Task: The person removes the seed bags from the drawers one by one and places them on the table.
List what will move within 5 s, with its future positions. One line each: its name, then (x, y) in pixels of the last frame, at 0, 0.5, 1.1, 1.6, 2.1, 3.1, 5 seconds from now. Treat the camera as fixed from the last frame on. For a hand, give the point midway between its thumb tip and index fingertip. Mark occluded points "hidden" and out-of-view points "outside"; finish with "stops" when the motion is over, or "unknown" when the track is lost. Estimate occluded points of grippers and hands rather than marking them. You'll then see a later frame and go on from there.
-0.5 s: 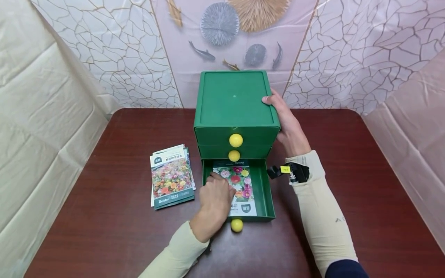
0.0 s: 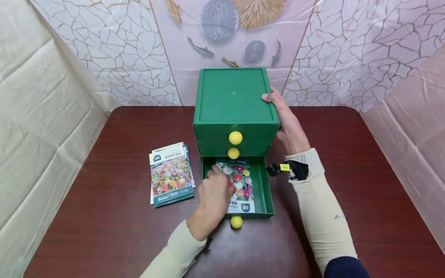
seed packet with colorful zinnia flowers: (236, 185) (233, 185) (227, 183) (223, 185) (213, 188) (176, 186) (169, 176)
left hand: (229, 176) (224, 176) (216, 172) (214, 172) (205, 177) (170, 174) (156, 176)

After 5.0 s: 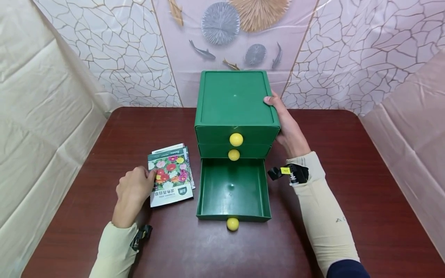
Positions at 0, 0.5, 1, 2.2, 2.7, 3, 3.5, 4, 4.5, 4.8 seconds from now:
green plastic drawer with yellow knob: (233, 192) (233, 192) (233, 192) (234, 192) (234, 192) (235, 192) (235, 192) (234, 186) (234, 178) (234, 172)
left hand: (157, 177) (162, 174) (197, 197) (242, 230) (240, 223) (243, 225) (245, 222) (243, 209) (241, 194) (241, 184)

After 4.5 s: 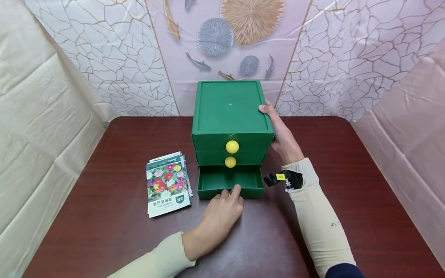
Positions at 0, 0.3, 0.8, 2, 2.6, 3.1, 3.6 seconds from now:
green plastic drawer with yellow knob: (230, 183) (230, 178) (229, 171) stops
left hand: (238, 199) (238, 190) (237, 179) (242, 184) (243, 184) (244, 186) (245, 188)

